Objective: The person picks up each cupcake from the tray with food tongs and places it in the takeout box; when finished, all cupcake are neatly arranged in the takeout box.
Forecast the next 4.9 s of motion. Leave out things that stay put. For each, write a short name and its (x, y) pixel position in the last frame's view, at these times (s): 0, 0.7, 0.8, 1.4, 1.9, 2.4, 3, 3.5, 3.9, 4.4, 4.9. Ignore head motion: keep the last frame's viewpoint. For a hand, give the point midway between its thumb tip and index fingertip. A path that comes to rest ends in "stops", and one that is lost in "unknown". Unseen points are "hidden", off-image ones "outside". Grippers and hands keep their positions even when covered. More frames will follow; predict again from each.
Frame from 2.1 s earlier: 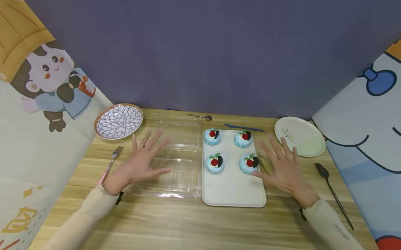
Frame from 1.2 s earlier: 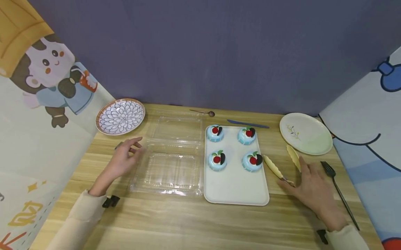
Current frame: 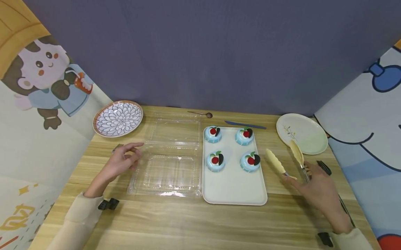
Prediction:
yellow-tipped food tongs: (290, 176) (283, 182) (282, 184) (278, 186) (280, 187) (283, 190) (276, 183) (229, 170) (197, 169) (182, 167) (182, 169)
blue cupcake with cherry: (250, 162) (250, 162) (250, 162) (250, 162) (250, 162) (249, 159) (236, 148) (194, 150) (168, 159) (157, 160) (157, 161)
right hand: (299, 171) (289, 174) (288, 175) (282, 179) (281, 179) (282, 176) (269, 164) (227, 161) (196, 162) (181, 161) (181, 163)

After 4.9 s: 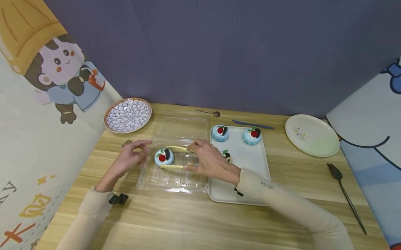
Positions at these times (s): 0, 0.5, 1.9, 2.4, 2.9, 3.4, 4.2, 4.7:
yellow-tipped food tongs: (189, 166) (204, 159) (275, 156) (273, 156) (273, 158) (265, 154) (214, 177) (200, 185)
blue cupcake with cherry: (252, 136) (252, 136) (252, 136) (252, 136) (251, 137) (238, 130) (183, 164) (173, 175)
right hand: (188, 160) (201, 152) (282, 151) (278, 151) (279, 154) (269, 150) (214, 172) (200, 178)

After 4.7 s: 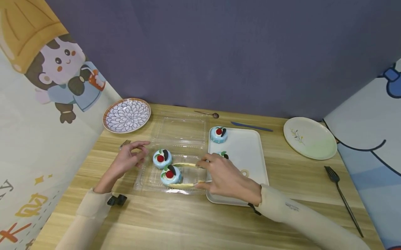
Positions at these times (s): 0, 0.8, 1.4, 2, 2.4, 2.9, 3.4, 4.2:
yellow-tipped food tongs: (198, 185) (195, 184) (201, 183) (245, 169) (251, 178) (246, 179) (248, 178) (251, 176)
right hand: (197, 178) (194, 176) (200, 175) (245, 162) (254, 172) (249, 173) (251, 173) (253, 170)

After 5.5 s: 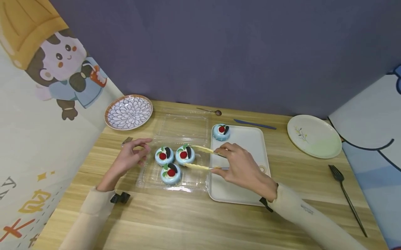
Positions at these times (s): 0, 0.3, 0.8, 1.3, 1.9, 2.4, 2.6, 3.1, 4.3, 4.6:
yellow-tipped food tongs: (214, 168) (209, 167) (207, 168) (207, 169) (213, 169) (239, 151) (248, 148) (245, 148) (246, 155) (248, 159)
blue cupcake with cherry: (221, 132) (221, 132) (221, 132) (221, 132) (221, 132) (221, 132) (221, 132) (221, 132) (225, 139) (227, 143)
right hand: (214, 163) (210, 162) (208, 162) (208, 162) (214, 163) (243, 147) (252, 143) (250, 144) (250, 150) (252, 154)

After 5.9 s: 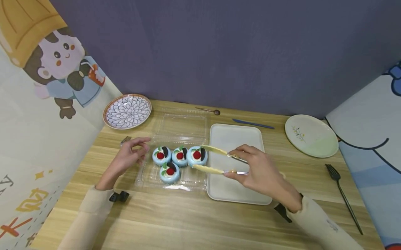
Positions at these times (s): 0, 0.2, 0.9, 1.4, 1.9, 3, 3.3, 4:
yellow-tipped food tongs: (229, 172) (222, 179) (212, 179) (212, 178) (225, 170) (292, 175) (293, 177) (291, 179)
blue cupcake with cherry: (197, 156) (191, 167) (190, 173) stops
right hand: (229, 165) (222, 172) (213, 172) (212, 171) (225, 163) (300, 170) (302, 173) (300, 176)

